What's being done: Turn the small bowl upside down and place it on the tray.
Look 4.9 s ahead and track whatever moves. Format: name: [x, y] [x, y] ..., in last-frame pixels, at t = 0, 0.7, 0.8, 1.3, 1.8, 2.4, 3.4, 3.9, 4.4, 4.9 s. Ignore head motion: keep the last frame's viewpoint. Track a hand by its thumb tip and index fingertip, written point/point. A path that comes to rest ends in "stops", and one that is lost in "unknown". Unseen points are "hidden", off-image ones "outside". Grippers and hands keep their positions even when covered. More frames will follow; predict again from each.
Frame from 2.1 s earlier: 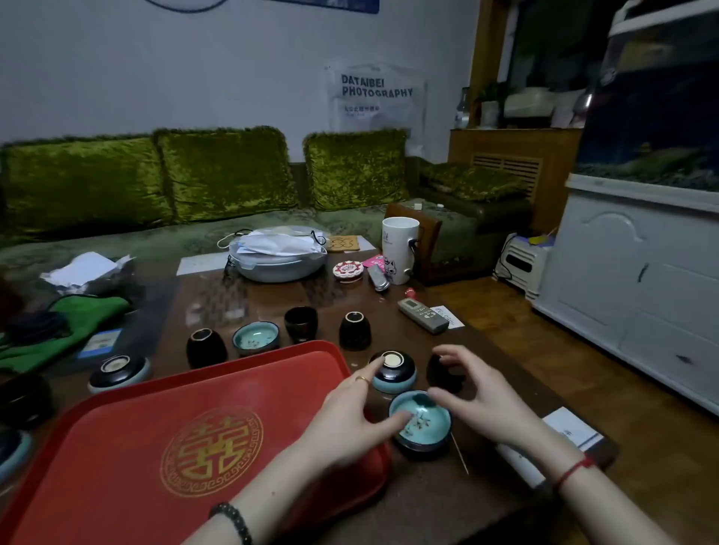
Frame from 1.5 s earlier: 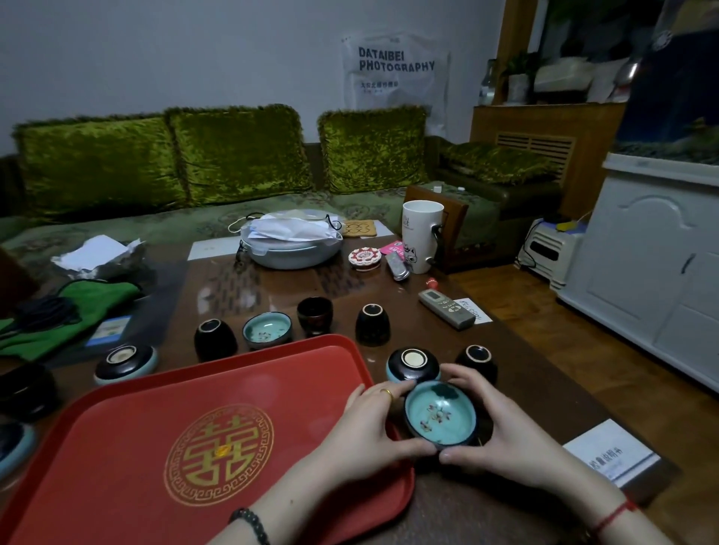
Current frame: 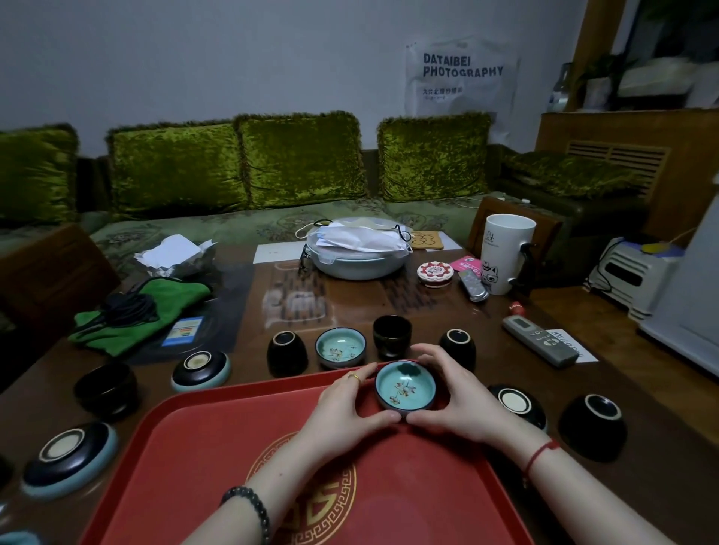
small teal and black bowl: [340, 348] [340, 348] [340, 348] [340, 346] [336, 328] [385, 350] [442, 473] [442, 467] [454, 478] [454, 478]
left hand: [401, 413]/[380, 355] [339, 369]/[315, 321] [338, 368]/[315, 322] [342, 363]/[321, 323] [337, 349]/[314, 309] [383, 378]/[346, 320] [443, 500]/[406, 423] [441, 488]/[404, 419] [459, 481]/[410, 390] [493, 428]/[474, 367]
right hand: [404, 420]/[407, 348] [360, 360]/[358, 301] [354, 359]/[350, 301] [343, 365]/[337, 313] [339, 353]/[336, 291] [386, 385]/[397, 299] [439, 514]/[447, 408] [440, 503]/[448, 405] [476, 462]/[485, 390] [506, 446]/[518, 379]

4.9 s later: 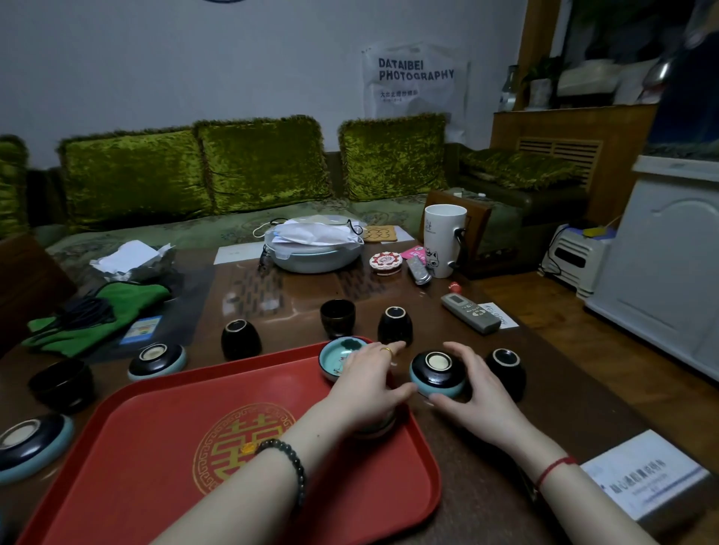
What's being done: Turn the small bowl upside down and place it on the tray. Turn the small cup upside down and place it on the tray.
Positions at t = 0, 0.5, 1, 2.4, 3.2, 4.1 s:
small teal and black bowl: [438, 373] [436, 373] [440, 357] [388, 479] [388, 465] [391, 464]
left hand: [415, 382]/[402, 335] [423, 384]/[414, 349] [430, 363]/[417, 329] [376, 519]/[366, 436] [381, 507]/[362, 431] [464, 411]/[435, 343]
right hand: [427, 397]/[437, 341] [424, 393]/[438, 339] [427, 384]/[445, 318] outside/[385, 408] [377, 533]/[388, 403] [490, 403]/[513, 336]

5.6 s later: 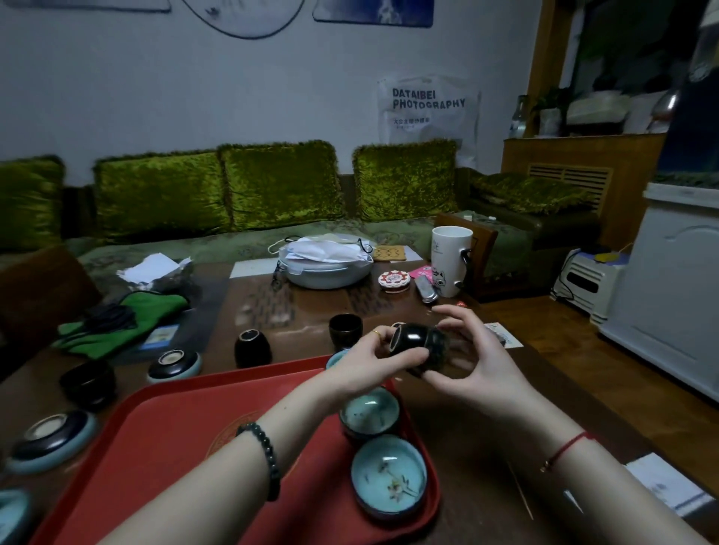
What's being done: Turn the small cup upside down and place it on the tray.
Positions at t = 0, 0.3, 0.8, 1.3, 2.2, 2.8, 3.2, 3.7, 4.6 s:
small black cup: [417, 346] [359, 345] [297, 350] [292, 359] [222, 358] [158, 387] [158, 390] [157, 397] [157, 397]
small teal and black bowl: [11, 517] [11, 517] [11, 517] [11, 517] [11, 517] [11, 517] [11, 517] [11, 517] outside
left hand: [424, 354]/[415, 340] [361, 368]/[362, 334] [307, 372]/[293, 331] [301, 380]/[287, 346] [230, 379]/[215, 345] [169, 409]/[153, 372] [163, 414]/[148, 368] [8, 440]/outside outside
right hand: [420, 378]/[428, 310] [362, 364]/[365, 304] [299, 369]/[304, 314] [290, 379]/[294, 326] [218, 376]/[223, 323] [155, 406]/[162, 351] [153, 412]/[163, 356] [53, 461]/[61, 378] outside

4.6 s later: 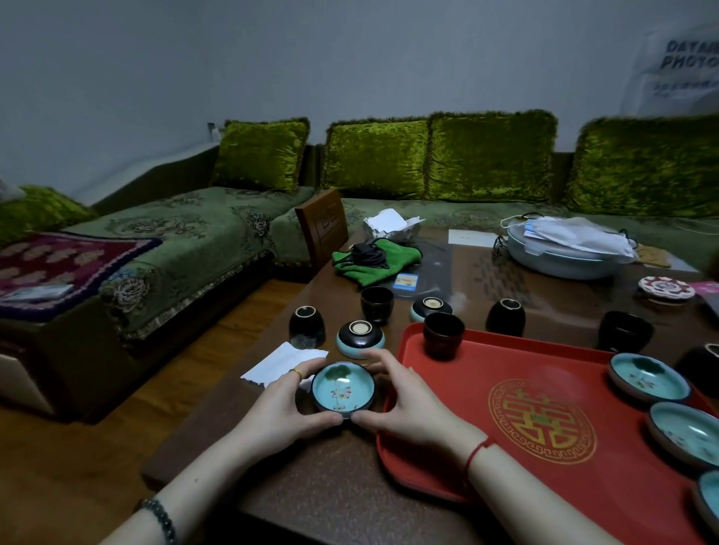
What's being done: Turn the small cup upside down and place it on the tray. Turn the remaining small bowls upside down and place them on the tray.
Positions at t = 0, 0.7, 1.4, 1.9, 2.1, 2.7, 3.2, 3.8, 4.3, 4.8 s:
small teal and black bowl: [343, 389] [454, 349] [583, 360] [577, 364] stops
left hand: [343, 420]/[332, 357] [457, 381]/[434, 314] [588, 386]/[555, 321] [583, 389]/[553, 329] [582, 392]/[552, 331] [538, 355]/[516, 300] [419, 334]/[395, 281] [368, 359]/[345, 312] [360, 354]/[346, 312] [356, 353]/[343, 313]
right hand: [349, 417]/[354, 352] [461, 381]/[475, 317] [597, 389]/[600, 327] [588, 385]/[592, 329] [585, 387]/[586, 333] [567, 358]/[571, 304] [464, 338]/[468, 278] [365, 364]/[369, 312] [360, 356]/[366, 311] [361, 352]/[368, 303]

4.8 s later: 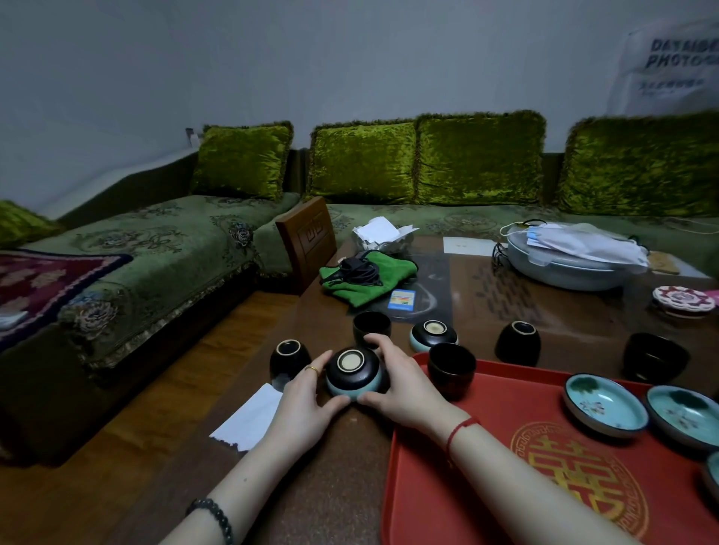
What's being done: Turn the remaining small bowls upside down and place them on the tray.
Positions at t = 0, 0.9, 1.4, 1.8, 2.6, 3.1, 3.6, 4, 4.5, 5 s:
small teal and black bowl: [354, 373] [467, 373] [588, 436] [661, 470] [655, 482] stops
small teal and black bowl: [434, 336] [434, 336] [434, 336] [434, 336] [434, 336] [434, 336] [434, 336] [434, 336] [435, 334] [447, 306]
left hand: [351, 396]/[333, 346] [475, 434]/[451, 353] [573, 488]/[559, 405] [643, 505]/[622, 429] [647, 505]/[613, 431] [643, 500]/[609, 427] [478, 337]/[471, 301] [423, 316]/[425, 283] [429, 353]/[427, 323] [439, 322]/[439, 276]
right hand: [355, 395]/[362, 334] [452, 406]/[474, 327] [582, 484]/[610, 363] [656, 515]/[660, 384] [671, 539]/[656, 400] [685, 529]/[668, 401] [542, 370]/[537, 305] [462, 329]/[459, 288] [438, 352]/[433, 312] [447, 331]/[451, 280]

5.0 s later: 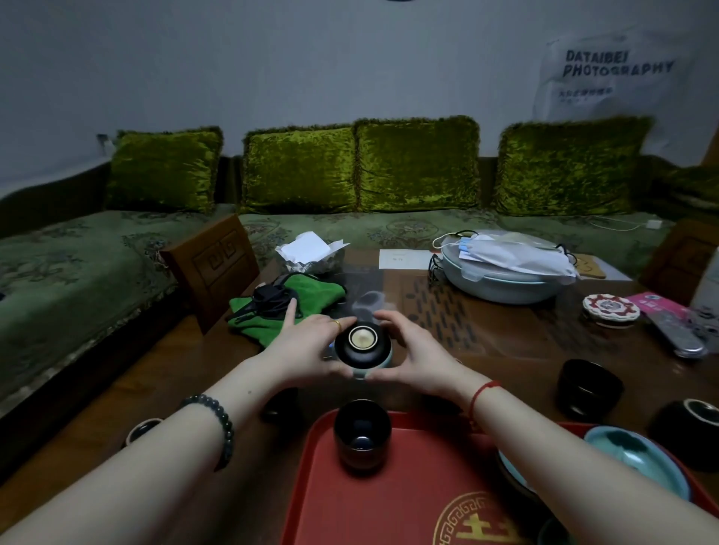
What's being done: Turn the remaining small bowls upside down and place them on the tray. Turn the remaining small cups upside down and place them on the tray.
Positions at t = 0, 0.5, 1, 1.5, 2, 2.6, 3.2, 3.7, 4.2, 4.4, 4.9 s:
small teal and black bowl: [363, 347] [443, 355] [568, 536] outside outside outside outside outside outside stops
left hand: [354, 368]/[356, 309] [434, 398]/[442, 293] outside/[541, 441] outside outside outside outside/[551, 539] outside/[562, 541] [487, 528]/[433, 400] [401, 456]/[360, 361] [359, 452]/[343, 393]
right hand: [363, 379]/[369, 313] [442, 385]/[452, 288] outside/[546, 436] outside outside outside outside outside outside/[705, 463] [510, 516]/[508, 386] [368, 457]/[374, 390]

